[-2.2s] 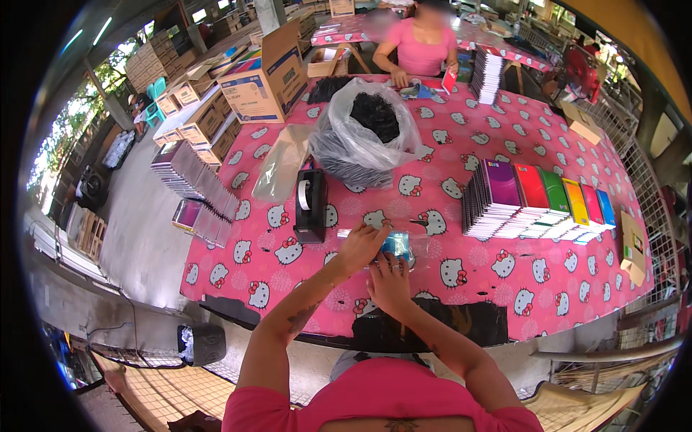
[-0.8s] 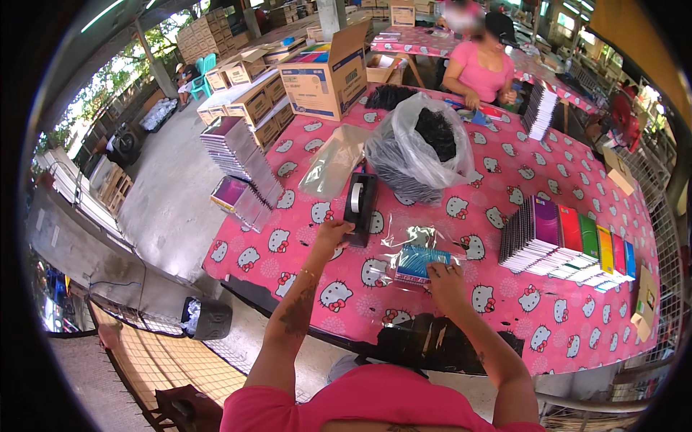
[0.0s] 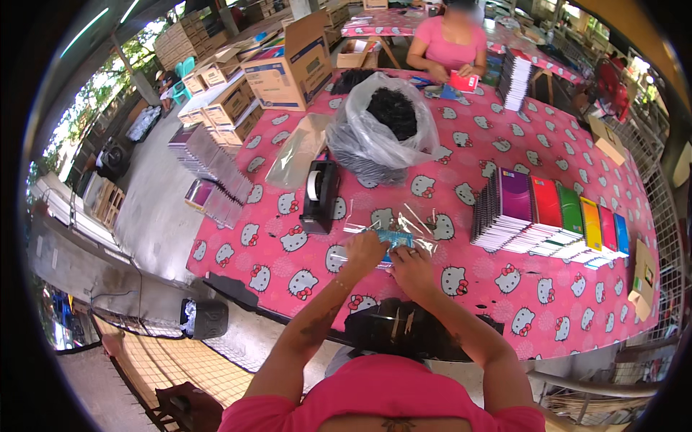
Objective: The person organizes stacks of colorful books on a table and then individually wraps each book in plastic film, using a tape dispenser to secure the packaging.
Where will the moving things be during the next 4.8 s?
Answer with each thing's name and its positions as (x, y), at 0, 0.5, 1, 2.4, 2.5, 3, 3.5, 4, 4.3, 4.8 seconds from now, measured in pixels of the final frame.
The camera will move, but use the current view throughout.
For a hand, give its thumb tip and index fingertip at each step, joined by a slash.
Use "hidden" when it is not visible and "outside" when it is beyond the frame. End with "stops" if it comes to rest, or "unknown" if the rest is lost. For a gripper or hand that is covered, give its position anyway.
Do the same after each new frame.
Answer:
plastic-wrapped notebook bundle: (393, 246) (394, 240) (374, 248) (384, 247) (385, 246) (383, 255) (387, 248) stops
left hand: (387, 241)/(374, 246) (390, 260)/(392, 245) (303, 216)/(297, 211) (392, 224)/(391, 194) (388, 217)/(380, 189) (381, 254)/(381, 241) (389, 233)/(387, 223) (390, 231)/(387, 216) (354, 216)/(338, 200) (312, 223)/(313, 223)
right hand: (389, 271)/(391, 252) (395, 218)/(396, 219) (394, 247)/(391, 232) (395, 263)/(393, 239) (400, 247)/(398, 224) (393, 252)/(392, 236) (395, 244)/(393, 228) (398, 237)/(398, 221) (400, 230)/(402, 216) (400, 229)/(402, 220)

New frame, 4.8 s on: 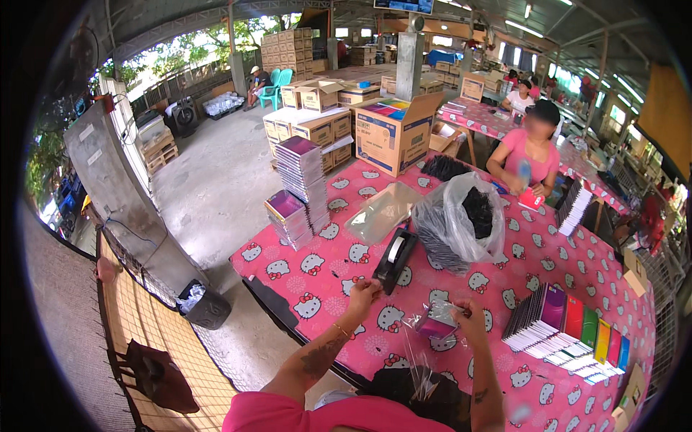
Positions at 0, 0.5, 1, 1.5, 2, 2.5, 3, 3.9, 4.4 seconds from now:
plastic-wrapped notebook bundle: (438, 321) (440, 319) (442, 318) (461, 322) (448, 342) (432, 344) (431, 344) (439, 347) (439, 347)
left hand: (379, 279)/(378, 280) (446, 304)/(446, 297) (452, 307)/(453, 296) (447, 336)/(438, 308) (412, 296)/(409, 283) (382, 282)/(382, 282) (438, 327)/(447, 321) (460, 330)/(466, 301) (444, 330)/(451, 316)
right hand: (454, 311)/(458, 304) (452, 311)/(460, 302) (464, 317)/(468, 310) (452, 347)/(452, 338) (476, 336)/(481, 324) (437, 340)/(441, 335) (436, 340)/(444, 330) (437, 359)/(442, 339) (449, 335)/(452, 321)

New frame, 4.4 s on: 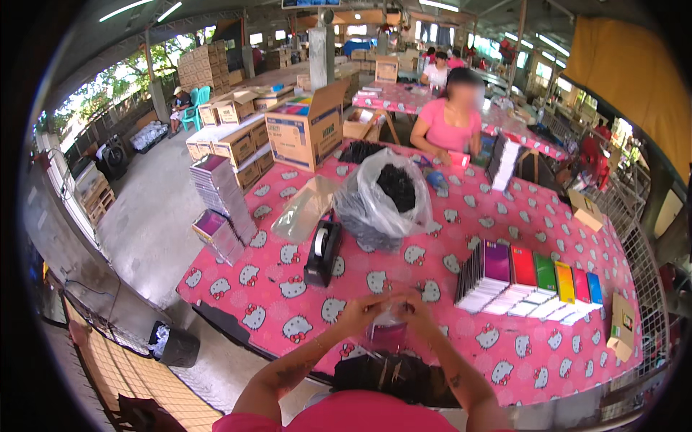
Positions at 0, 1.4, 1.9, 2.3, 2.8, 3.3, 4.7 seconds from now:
left hand: (386, 310)/(389, 295) (381, 327)/(385, 317) (386, 319)/(385, 312) (391, 323)/(387, 314) (379, 331)/(383, 320) (381, 314)/(380, 295) (377, 309)/(375, 308)
right hand: (394, 313)/(393, 299) (392, 330)/(391, 323) (393, 326)/(393, 315) (390, 325)/(391, 312) (388, 332)/(389, 323) (392, 319)/(398, 301) (388, 317)/(395, 301)

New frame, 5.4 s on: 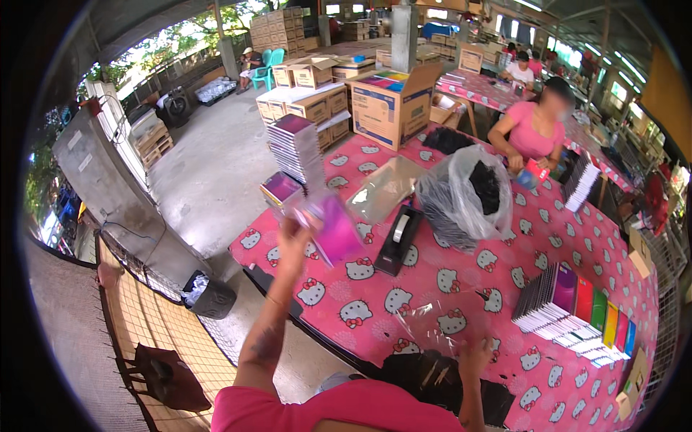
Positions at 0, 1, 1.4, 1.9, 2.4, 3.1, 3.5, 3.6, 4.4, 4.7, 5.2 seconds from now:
plastic-wrapped notebook bundle: (331, 229) (310, 196) stops
clear plastic sheet: (438, 322) (475, 314) (576, 340) stops
blue spiral notebook: (630, 338) (630, 338) (639, 341) (584, 391) (557, 400) hidden hidden hidden hidden hidden hidden
pink spiral notebook: (621, 332) (621, 332) (621, 332) (633, 358) (611, 392) (611, 392) hidden hidden hidden hidden hidden
yellow spiral notebook: (610, 324) (610, 324) (610, 324) (610, 324) (611, 324) (574, 382) hidden hidden hidden hidden hidden
green spiral notebook: (598, 310) (598, 310) (598, 310) (598, 310) (603, 311) (582, 396) (582, 396) (582, 396) hidden hidden hidden
red spiral notebook: (583, 300) (583, 300) (583, 300) (583, 300) (583, 300) (583, 300) (582, 363) (567, 377) (572, 391) stops
left hand: (314, 225)/(304, 213) (441, 320)/(444, 289) (554, 334)/(564, 311) (607, 368)/(619, 363) (586, 333)/(594, 322) (570, 350)/(583, 335) (570, 327)/(582, 316) (567, 324)/(579, 313) (583, 334)/(599, 314) (591, 345)/(605, 328) (625, 340)/(630, 336)
right hand: (461, 345)/(476, 331) (461, 367)/(477, 344) (612, 359)/(625, 343) (572, 400)/(579, 394) (594, 345)/(603, 332) (590, 352)/(606, 338) (578, 367)/(590, 355) (561, 380)/(573, 369) (607, 343)/(612, 331) (609, 348)/(621, 332) (617, 361)/(623, 355)

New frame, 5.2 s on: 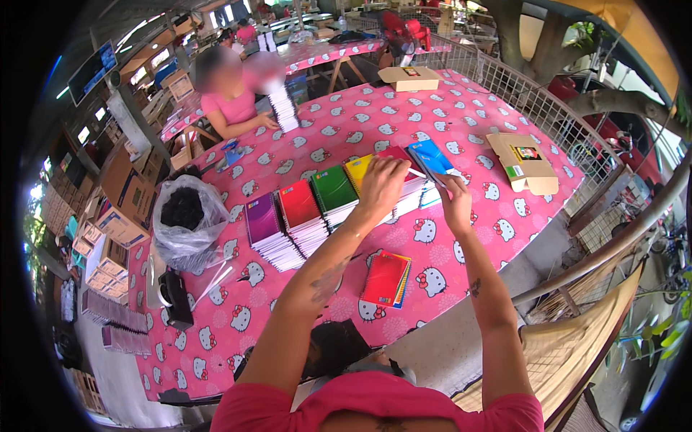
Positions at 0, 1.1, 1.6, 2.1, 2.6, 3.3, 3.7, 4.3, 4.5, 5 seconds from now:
stack of assorted spiral notebooks: hidden hidden hidden hidden hidden hidden hidden (342, 324) (287, 334) (258, 346)
blue spiral notebook: (435, 163) (393, 262) (393, 262) (393, 262) (393, 262) hidden hidden hidden hidden hidden
pink spiral notebook: (400, 165) (384, 285) (382, 285) (382, 285) (382, 285) (382, 285) hidden hidden hidden hidden
blue spiral notebook: hidden (431, 249) (440, 263) (442, 143) (421, 155) stops
purple spiral notebook: (262, 217) (262, 217) (264, 216) (264, 217) (256, 218) (404, 271) (399, 283) hidden hidden hidden
dark purple spiral notebook: hidden hidden hidden hidden hidden (350, 258) (377, 282) hidden hidden hidden
left hand: (406, 171)/(408, 161) (380, 259)/(379, 253) (258, 227)/(247, 227) (260, 226)/(251, 229) (252, 229)/(238, 222) (338, 254)/(344, 252) (365, 273)/(356, 263) (333, 342)/(331, 323) (291, 353)/(270, 325) (268, 358)/(247, 336)
right hand: (439, 188)/(438, 176) (432, 253)/(444, 240) (430, 255)/(441, 237) (439, 148)/(429, 141) (416, 177)/(423, 156) (413, 264)/(416, 253) (396, 278)/(416, 268) (349, 307)/(345, 309) (298, 332)/(298, 304) (256, 364)/(258, 333)

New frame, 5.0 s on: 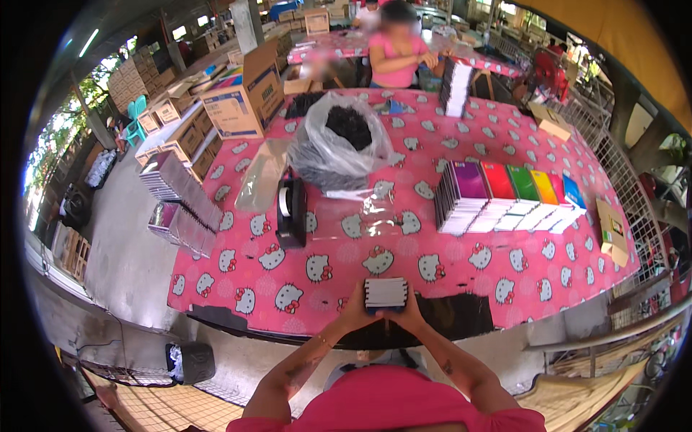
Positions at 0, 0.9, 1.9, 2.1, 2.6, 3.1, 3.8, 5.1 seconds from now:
clear plastic sheet: (354, 216) (352, 214) (357, 277) (364, 253) (362, 257) (362, 261) (365, 246) (369, 258)
stack of assorted spiral notebooks: (385, 295) (328, 289) (354, 258) (358, 257) stops
left hand: (386, 311)/(373, 281) (341, 299)/(310, 279) (345, 248)/(330, 253) (351, 243)/(341, 258) (351, 245)/(332, 258) (335, 313)/(333, 297) (348, 223)/(346, 220) (359, 265)/(362, 255)
right hand: (377, 313)/(393, 281) (378, 237)/(376, 223) (374, 308)/(371, 298) (400, 273)/(401, 258) (387, 256)/(384, 252) (400, 299)/(396, 283) (355, 289)/(358, 267) (392, 263)/(392, 244)

